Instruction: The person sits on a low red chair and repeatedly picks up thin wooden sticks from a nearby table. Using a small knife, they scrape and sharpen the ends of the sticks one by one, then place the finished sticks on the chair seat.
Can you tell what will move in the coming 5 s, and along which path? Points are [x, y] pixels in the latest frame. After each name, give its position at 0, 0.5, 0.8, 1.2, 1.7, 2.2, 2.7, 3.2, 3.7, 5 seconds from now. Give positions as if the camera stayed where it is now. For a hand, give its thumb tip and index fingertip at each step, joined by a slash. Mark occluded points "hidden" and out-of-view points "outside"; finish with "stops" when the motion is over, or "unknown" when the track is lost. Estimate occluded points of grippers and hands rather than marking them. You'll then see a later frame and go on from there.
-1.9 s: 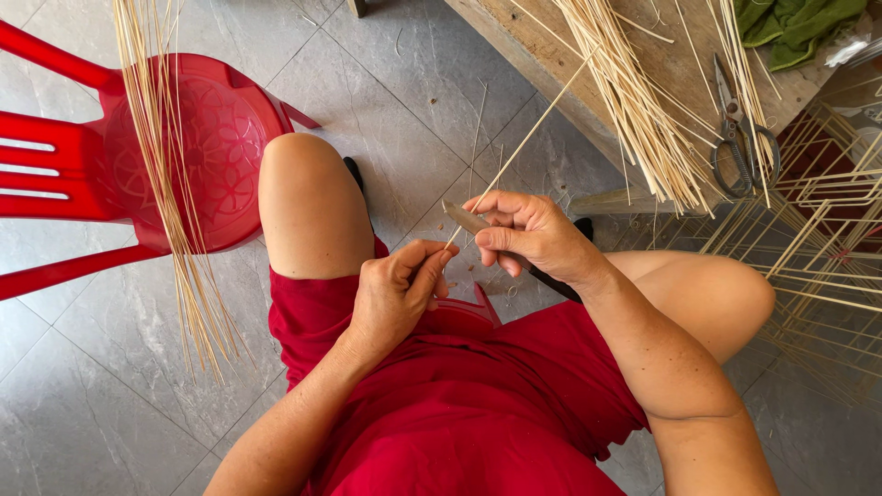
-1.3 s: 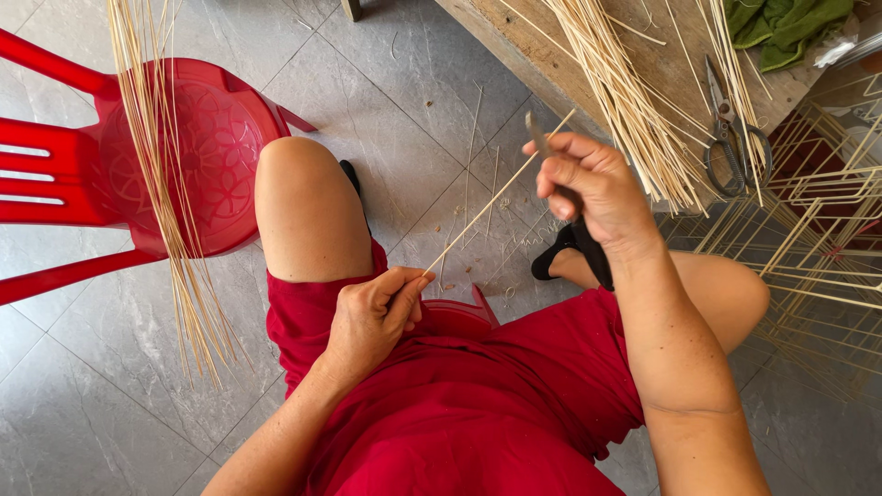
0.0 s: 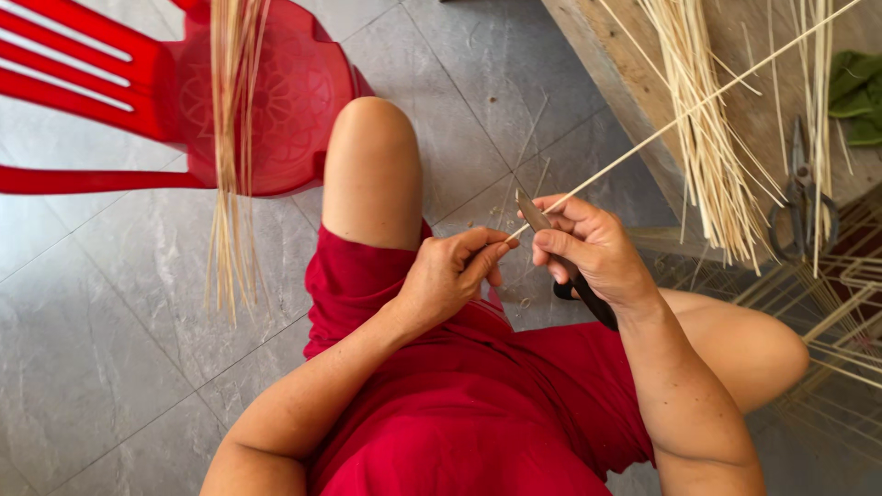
small knife with black handle: [562, 259] [650, 239] [734, 217] [720, 220] [688, 211] [775, 171] [733, 112] [717, 114] [730, 119] [783, 140]
thin wooden stick: [648, 141] [628, 182] [467, 142] [249, 197] hidden hidden hidden hidden hidden hidden
left hand: [503, 249]/[512, 244] [478, 269]/[487, 268] [398, 233]/[412, 230] [231, 164]/[238, 159] [238, 146]/[227, 141] [358, 40]/[359, 28] [616, 79]/[622, 73] [648, 124]/[662, 86] [657, 132]/[674, 89] [656, 135]/[674, 85]
right hand: [542, 234]/[531, 209] [653, 180]/[643, 171] [761, 157]/[758, 145] [750, 144]/[748, 130] [711, 149]/[704, 143] [766, 108]/[769, 98] [709, 100]/[718, 95] [694, 108]/[703, 110] [703, 105]/[704, 112] [750, 104]/[750, 96]

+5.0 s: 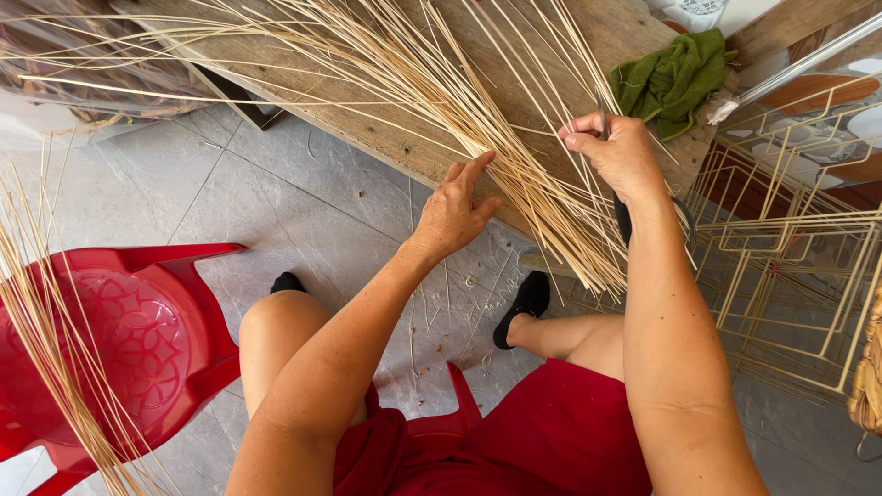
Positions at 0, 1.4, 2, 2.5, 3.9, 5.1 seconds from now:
small knife with black handle: [612, 163] [713, 158] [559, 186] [632, 174] [525, 470] outside
thin wooden stick: [542, 90] [706, 57] [496, 150] [435, 126] [274, 487] [442, 478]
left hand: [498, 206]/[490, 151] [484, 197]/[475, 148] [459, 140]/[480, 139] [241, 104]/[245, 71] outside outside
right hand: [568, 138]/[565, 129] [682, 106]/[695, 104] [518, 170]/[526, 163] [618, 128]/[615, 131] [529, 418]/[478, 386] [468, 490]/[452, 455]

